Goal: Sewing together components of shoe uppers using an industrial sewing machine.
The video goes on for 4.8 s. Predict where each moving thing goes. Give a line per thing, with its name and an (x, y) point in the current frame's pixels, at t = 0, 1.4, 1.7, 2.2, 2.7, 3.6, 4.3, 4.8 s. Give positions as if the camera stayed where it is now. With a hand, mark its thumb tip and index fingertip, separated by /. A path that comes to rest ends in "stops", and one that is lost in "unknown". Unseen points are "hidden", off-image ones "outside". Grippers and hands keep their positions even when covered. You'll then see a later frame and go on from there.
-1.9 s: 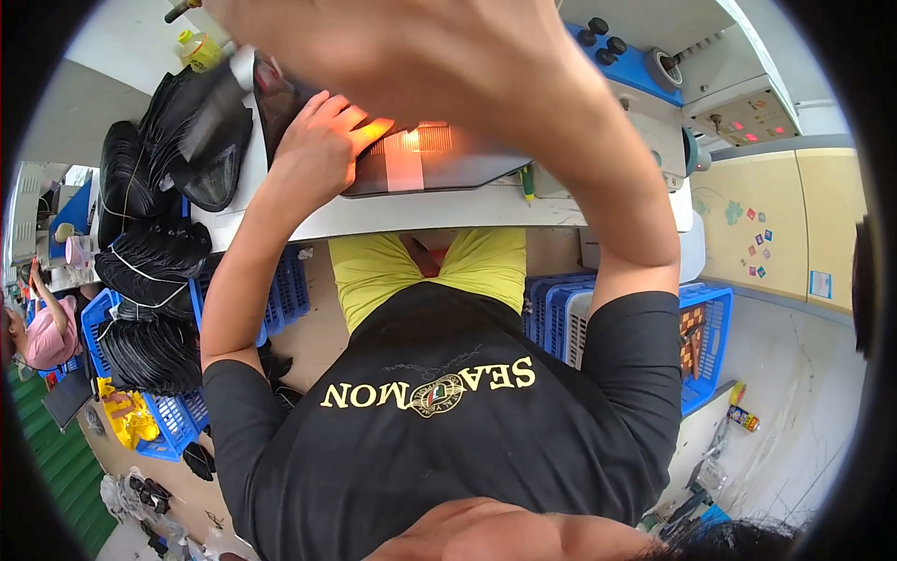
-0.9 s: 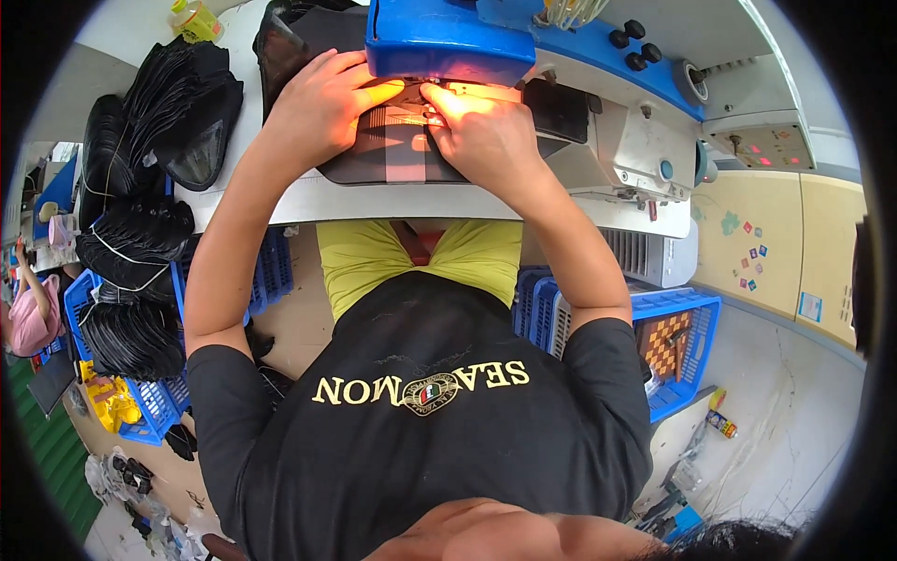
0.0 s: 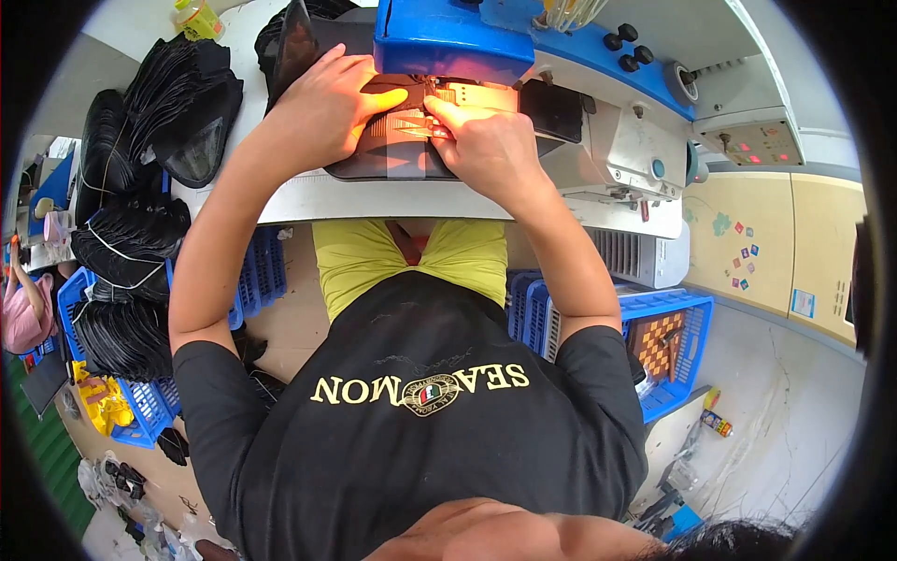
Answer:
black shoe upper: (317, 50) (328, 82) (325, 82) (321, 82) (320, 79) (305, 93) (312, 129) (301, 132)
red-handled thread snips: (428, 130) (431, 145) (433, 146) (438, 146) (439, 146) (433, 147) (435, 139) (440, 115)
left hand: (366, 114)/(395, 91) (369, 102)/(379, 81) (368, 100)/(372, 79) (367, 93)/(361, 68) (358, 91)/(340, 76) (383, 101)/(348, 90) (397, 111)/(372, 113) (374, 96)/(357, 93)
right hand: (437, 135)/(430, 110) (441, 149)/(432, 120) (439, 149)/(432, 122) (431, 151)/(439, 132) (433, 149)/(440, 132) (438, 150)/(435, 128) (437, 145)/(439, 122) (430, 126)/(457, 114)

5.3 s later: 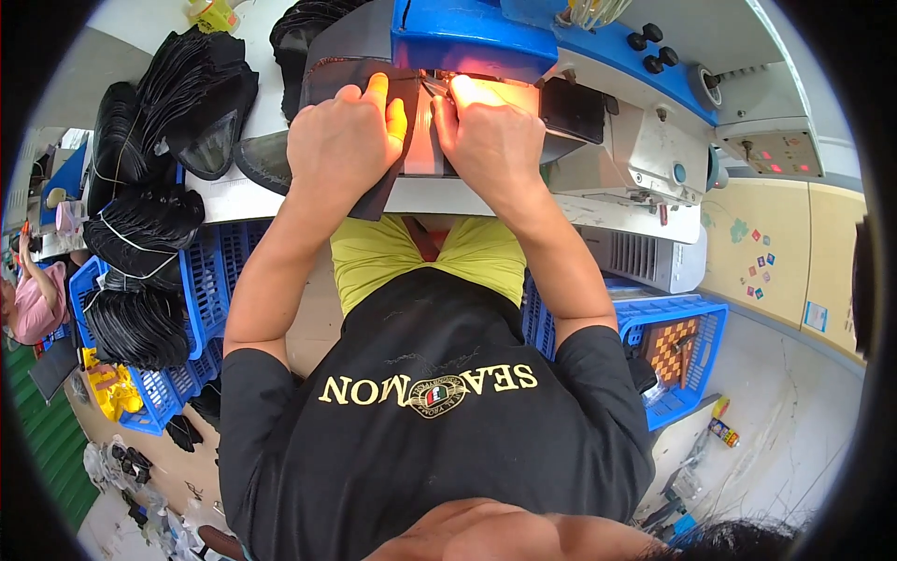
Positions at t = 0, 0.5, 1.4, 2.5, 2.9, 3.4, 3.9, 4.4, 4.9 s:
black shoe upper: (325, 123) (358, 152) (186, 184) (185, 129) (209, 130) (200, 144) stops
black shoe upper: hidden hidden hidden hidden hidden (305, 60) (262, 127) (331, 116) (330, 80)
red-handled thread snips: (439, 90) (498, 173) (560, 150) (526, 160) (527, 162) (515, 155) (522, 157) (522, 150) (458, 123)
left hand: (392, 106)/(374, 87) (404, 181)/(393, 160) (212, 161)/(163, 178) (199, 85)/(148, 121) (220, 108)/(165, 137) (318, 51)/(295, 26) (209, 119)/(196, 112) (390, 168)/(402, 145) (386, 127)/(396, 102)
right hand: (437, 104)/(459, 97) (468, 175)/(469, 161) (527, 149)/(513, 148) (494, 144)/(492, 142) (492, 143)/(491, 139) (490, 144)/(487, 141) (494, 145)/(491, 139) (488, 148)/(494, 137) (459, 133)/(474, 126)

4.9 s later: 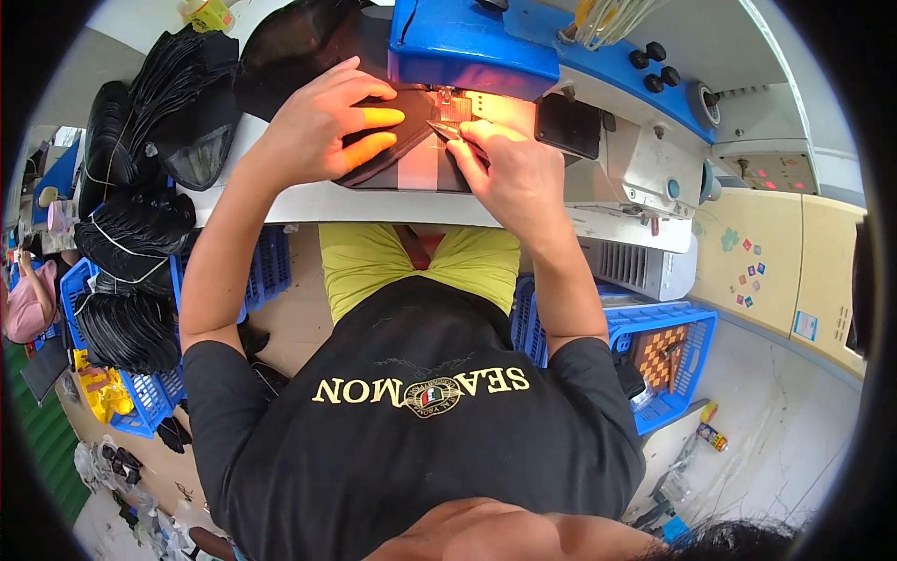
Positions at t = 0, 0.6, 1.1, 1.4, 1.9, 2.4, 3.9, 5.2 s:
black shoe upper: (325, 87) (337, 73) (339, 74) (339, 72) (319, 84) (327, 93) (331, 89) (312, 105)
red-handled thread snips: (454, 135) (464, 117) (482, 135) (481, 139) (460, 149) (467, 150) (463, 139) (463, 139)
left hand: (381, 137)/(391, 112) (374, 109)/(408, 89) (368, 105)/(405, 93) (370, 106)/(404, 93) (396, 122)/(415, 95) (406, 133)/(416, 94) (378, 111)/(402, 83) (394, 115)/(387, 93)
right hand: (455, 146)/(470, 139) (457, 124)/(474, 116) (478, 144)/(495, 132) (476, 149)/(493, 135) (458, 162)/(476, 148) (463, 157)/(482, 153) (463, 149)/(474, 134) (462, 150)/(470, 132)

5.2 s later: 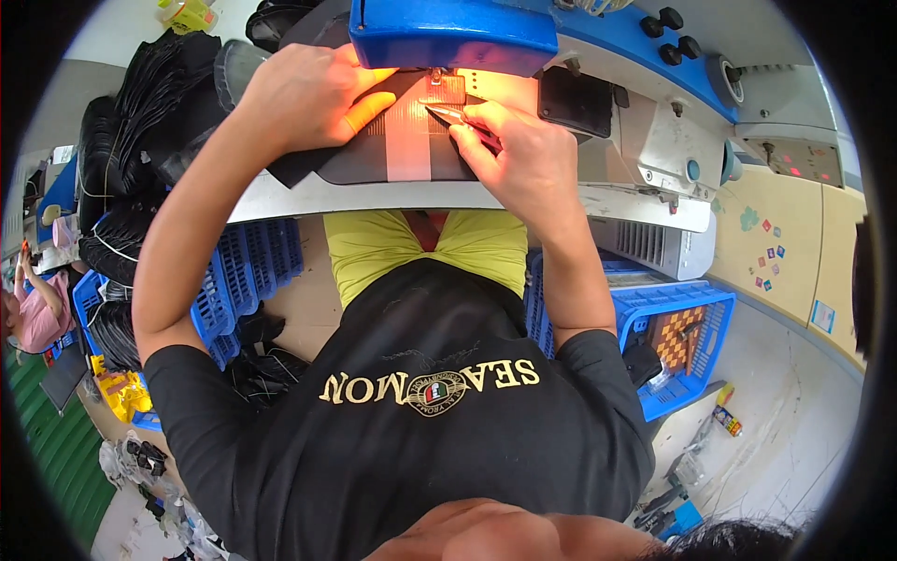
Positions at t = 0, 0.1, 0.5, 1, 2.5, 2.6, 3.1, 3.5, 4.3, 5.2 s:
black shoe upper: (294, 98) (295, 103) (310, 130) (291, 119) (357, 185) (356, 185) (138, 197) (160, 191) (185, 140) (187, 133)
red-handled thread snips: (460, 121) (459, 122) (459, 125) (460, 122) (488, 170) (488, 172) (538, 169) (520, 168) stops
left hand: (383, 100)/(375, 76) (389, 102)/(380, 76) (404, 111)/(390, 78) (388, 78)/(360, 84) (419, 224)/(396, 219) (419, 224)/(392, 222) (171, 158)/(103, 209) (174, 156)/(142, 181) (198, 87)/(142, 132) (184, 99)/(138, 134)
right hand: (459, 132)/(468, 113) (460, 133)/(468, 113) (460, 131)/(472, 123) (459, 133)/(468, 113) (455, 180)/(453, 174) (455, 181)/(454, 176) (505, 158)/(507, 161) (490, 160)/(499, 157) stops

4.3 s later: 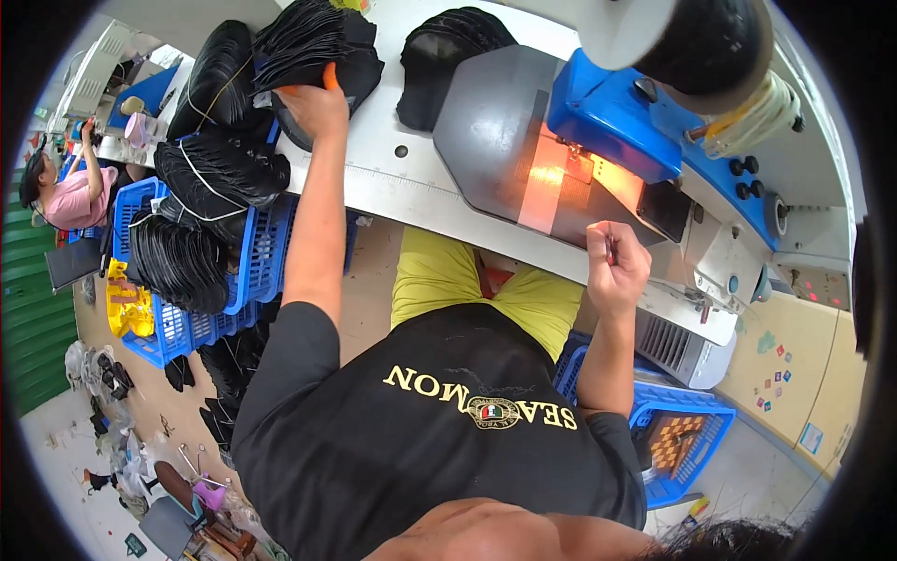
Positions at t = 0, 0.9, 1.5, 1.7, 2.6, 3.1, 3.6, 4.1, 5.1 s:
black shoe upper: hidden hidden hidden hidden hidden hidden (427, 117) (422, 126) (482, 132)
red-handled thread snips: (610, 250) (611, 249) (607, 245) (605, 244) (599, 244) (604, 243) (603, 246) (603, 247) (588, 210)
left hand: (341, 60)/(272, 73) (326, 63)/(266, 72) (327, 83)/(273, 82) (386, 108)/(351, 85) (486, 40)/(471, 3) (438, 65)/(449, 37) (444, 106)/(420, 71) (440, 99)/(426, 77) (508, 189)/(526, 171)
right hand: (589, 231)/(596, 230) (589, 232)/(595, 234) (586, 231)/(594, 233) (582, 231)/(590, 232) (578, 230)/(586, 231) (585, 225)/(589, 231) (582, 233)/(589, 233) (581, 232)/(590, 233) (579, 222)/(597, 207)

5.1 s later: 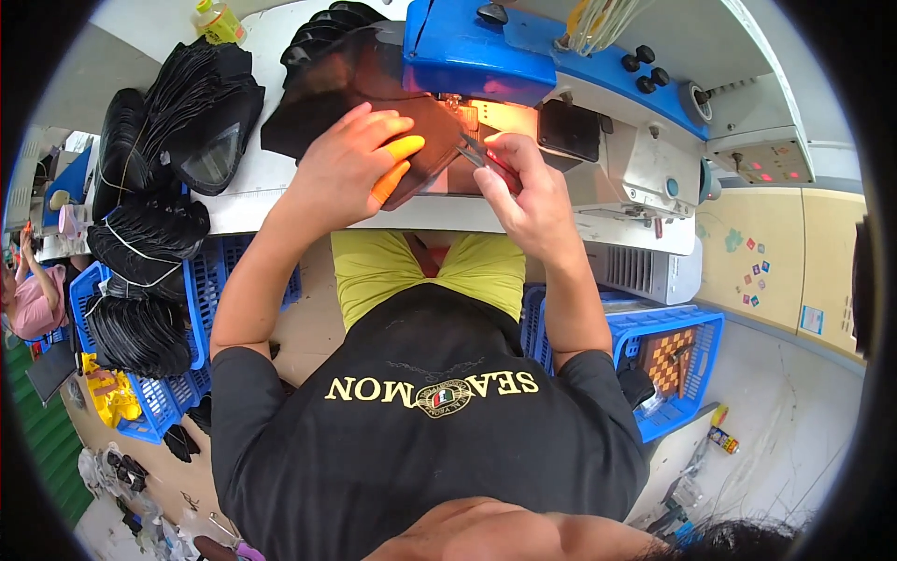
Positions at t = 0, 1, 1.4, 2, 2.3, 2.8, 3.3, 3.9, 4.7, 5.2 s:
black shoe upper: (357, 119) (347, 85) (347, 84) (341, 79) (335, 85) (343, 99) (342, 88) (344, 100) (345, 90) (332, 95)
red-handled thread snips: (484, 158) (474, 126) (493, 143) (482, 156) (463, 161) (467, 156) (474, 146) stops
left hand: (399, 165)/(411, 142) (385, 117)/(414, 102) (381, 116)/(417, 106) (382, 119)/(406, 100) (397, 126)/(414, 110) (419, 137)/(427, 106) (396, 132)/(423, 108) (394, 120)/(423, 93) (397, 116)/(384, 90) (395, 113)/(392, 90)
right hand: (476, 174)/(493, 153) (472, 135)/(487, 129) (488, 154)/(506, 145) (480, 166)/(495, 153) (464, 172)/(482, 162) (469, 166)/(479, 158) (473, 157)/(481, 146) stops

